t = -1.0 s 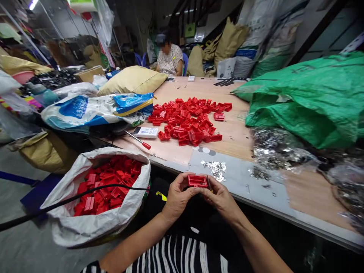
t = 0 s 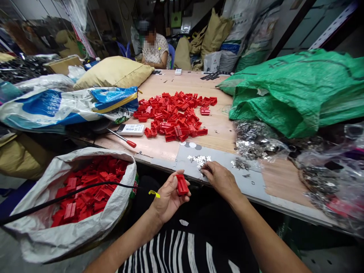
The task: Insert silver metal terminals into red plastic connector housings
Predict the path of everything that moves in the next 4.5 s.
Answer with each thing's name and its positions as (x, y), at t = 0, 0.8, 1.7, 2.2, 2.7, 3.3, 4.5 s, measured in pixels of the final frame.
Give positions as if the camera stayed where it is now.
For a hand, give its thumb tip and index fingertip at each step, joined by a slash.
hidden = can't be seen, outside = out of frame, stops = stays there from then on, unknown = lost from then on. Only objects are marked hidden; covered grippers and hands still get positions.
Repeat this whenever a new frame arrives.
small yellow-handled screwdriver: hidden (219, 166) (202, 183) hidden hidden hidden (209, 184)
left hand: (177, 178)/(182, 173) (186, 190)/(186, 175) (183, 178)/(182, 166) (189, 185)/(189, 174) (188, 188)/(183, 174) (192, 190)/(186, 177) (191, 185)/(187, 172)
right hand: (204, 170)/(204, 170) (209, 165)/(208, 165) (191, 182)/(190, 183) (193, 195)/(193, 196) (234, 176)/(231, 173) (235, 176)/(235, 175) (199, 181)/(196, 179)

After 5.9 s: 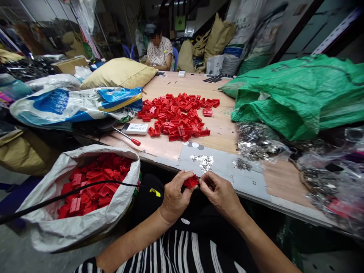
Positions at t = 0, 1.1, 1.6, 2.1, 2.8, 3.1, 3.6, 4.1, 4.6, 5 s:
red plastic connector housing: (191, 182) (192, 185) (186, 169) (186, 166) (187, 166) (186, 167) (187, 167) (182, 169) (183, 176) (185, 179)
small yellow-handled screwdriver: (210, 184) (209, 182) (205, 174) (197, 173) (192, 171) (198, 172) (199, 173) (200, 175) hidden hidden
left hand: (194, 185)/(195, 174) (196, 189)/(196, 178) (189, 173)/(190, 165) (188, 172)/(193, 162) (188, 171)/(193, 161) (189, 172)/(192, 163) (189, 172)/(192, 163) (189, 172)/(184, 165) (181, 171)/(183, 171) (180, 174)/(183, 174)
right hand: (201, 180)/(203, 185) (198, 183)/(204, 186) (202, 173)/(197, 171) (197, 173)/(194, 172) (196, 172)/(193, 172) (196, 171)/(195, 172) (194, 172)/(191, 172) (199, 175)/(196, 172) (193, 181)/(185, 168) (192, 181)/(186, 174)

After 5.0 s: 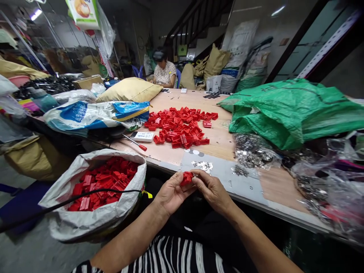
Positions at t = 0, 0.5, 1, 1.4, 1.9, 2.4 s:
red plastic connector housing: (187, 178) (159, 169) hidden hidden hidden hidden
red plastic connector housing: hidden hidden hidden hidden (179, 177) (185, 185)
left hand: (183, 174)/(185, 175) (158, 173)/(171, 169) (156, 178)/(165, 178) (162, 179)/(169, 181) (175, 174)/(176, 171) (181, 179)/(184, 178)
right hand: (192, 179)/(188, 175) (163, 173)/(161, 165) (178, 147)/(178, 138) (194, 142)/(193, 139) (184, 183)/(182, 180) (213, 179)/(211, 178)

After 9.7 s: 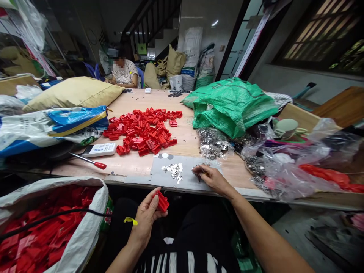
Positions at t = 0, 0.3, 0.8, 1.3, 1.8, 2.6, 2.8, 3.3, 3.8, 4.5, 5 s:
red plastic connector housing: (162, 201) (162, 203) (163, 203) (163, 204) (163, 204) (163, 204) (163, 204) (163, 202) (162, 192) (161, 196) (161, 197)
small yellow-handled screwdriver: hidden hidden hidden (213, 167) hidden hidden hidden hidden (196, 183) (186, 188) (179, 191)
left hand: (158, 194)/(159, 188) (159, 195)/(160, 189) (160, 196)/(161, 189) (162, 196)/(162, 190) (161, 197)/(161, 190) (160, 197)/(161, 191) (160, 198)/(161, 191) (165, 200)/(160, 195) (166, 197)/(161, 187) (165, 201)/(163, 190) (164, 203)/(162, 190)
right hand: (203, 172)/(195, 171) (216, 166)/(208, 160) (214, 166)/(207, 164) (212, 171)/(210, 170) (199, 170)/(196, 170) (195, 170)/(194, 170) (199, 172)/(198, 172) (203, 176)/(202, 175) (188, 182)/(190, 182) (169, 194)/(167, 197) (169, 193)/(172, 194)

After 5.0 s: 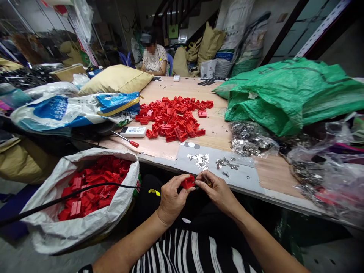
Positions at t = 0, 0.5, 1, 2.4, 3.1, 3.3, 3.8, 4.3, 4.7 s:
red plastic connector housing: (188, 182) (190, 184) (190, 184) (185, 172) (183, 166) stops
small yellow-handled screwdriver: (206, 180) (207, 181) (207, 181) (201, 172) (195, 170) (190, 167) (191, 168) stops
left hand: (192, 187)/(191, 176) (194, 189)/(193, 178) (193, 188)/(191, 177) (189, 178)/(187, 164) (184, 170)/(190, 157) stops
right hand: (196, 180)/(198, 182) (195, 182)/(199, 183) (195, 181)/(198, 183) (191, 172)/(194, 175) (194, 172)/(191, 167) (192, 170)/(188, 167) stops

